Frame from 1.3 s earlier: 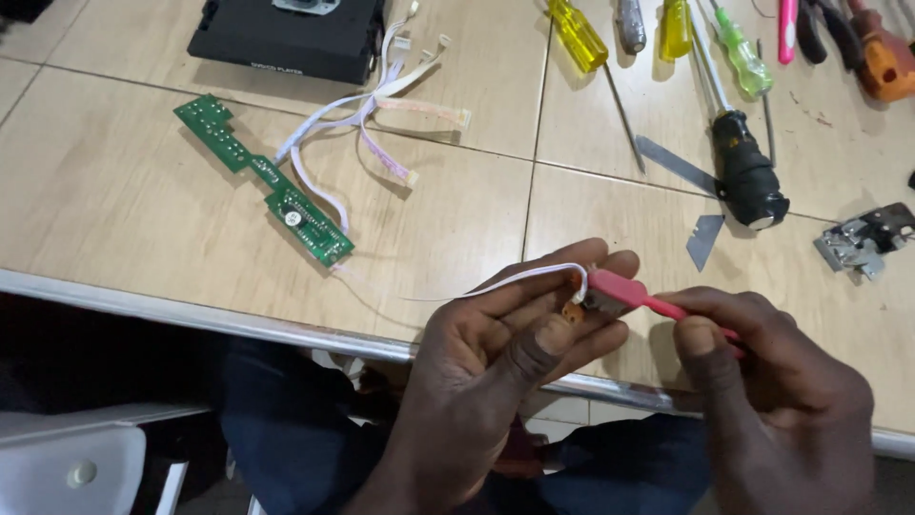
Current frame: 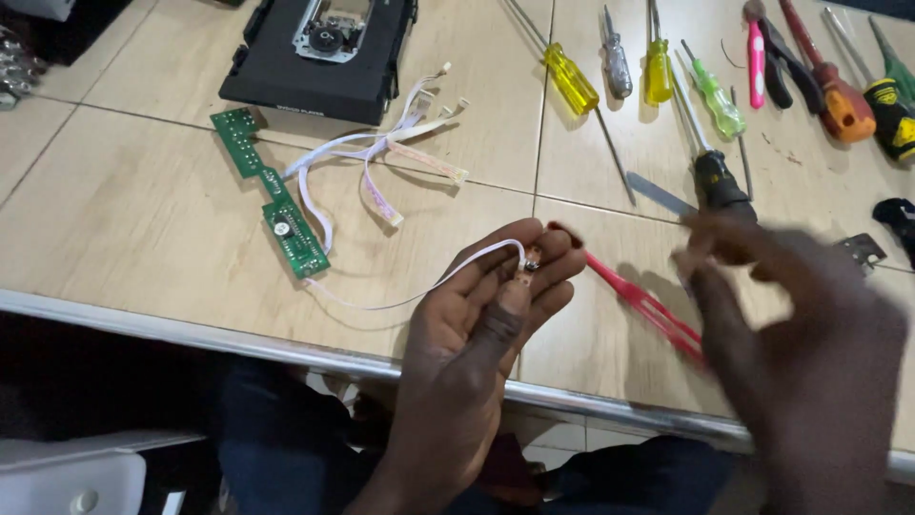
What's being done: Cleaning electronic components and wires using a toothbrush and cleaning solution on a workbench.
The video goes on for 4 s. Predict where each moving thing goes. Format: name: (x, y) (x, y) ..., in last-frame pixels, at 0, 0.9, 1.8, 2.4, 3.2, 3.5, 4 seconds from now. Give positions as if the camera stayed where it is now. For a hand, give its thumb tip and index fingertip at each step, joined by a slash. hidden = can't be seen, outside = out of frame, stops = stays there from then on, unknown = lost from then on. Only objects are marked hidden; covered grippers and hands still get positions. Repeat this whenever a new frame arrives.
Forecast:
thin metal pick tool: (615, 154) (679, 306) (574, 337) (582, 344) (604, 354) (602, 364) (602, 367)
left hand: (525, 277)/(538, 230) (517, 287)/(543, 246) (526, 289)/(540, 266) stops
right hand: (694, 263)/(686, 232) (643, 317)/(682, 309) (564, 326)/(601, 344) (557, 312)/(554, 357) (568, 337)/(560, 334) (584, 358)/(564, 328) (591, 357)/(573, 326)

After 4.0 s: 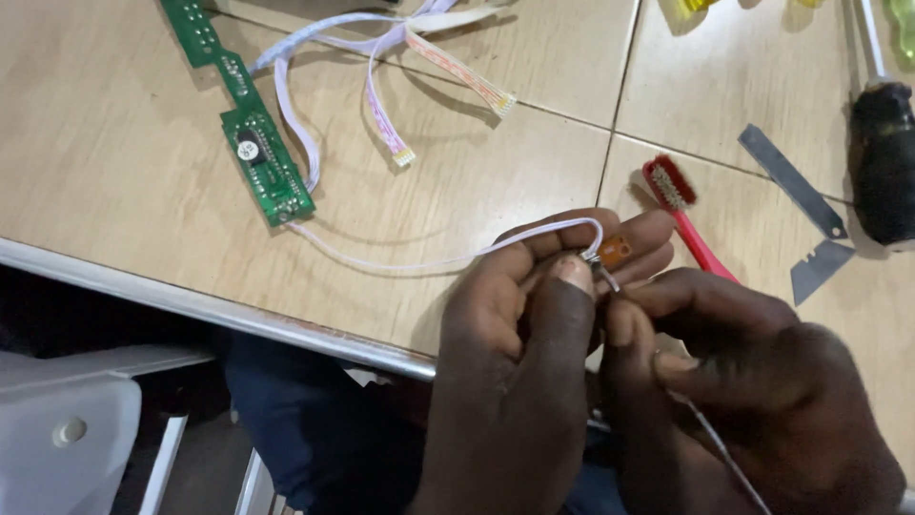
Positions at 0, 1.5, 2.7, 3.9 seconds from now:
left hand: (574, 264)/(614, 238) (564, 269)/(608, 245) (577, 276)/(619, 248) (587, 279)/(627, 237)
right hand: (654, 361)/(633, 314) (612, 315)/(604, 352) (611, 311)/(593, 350) (648, 323)/(705, 389)

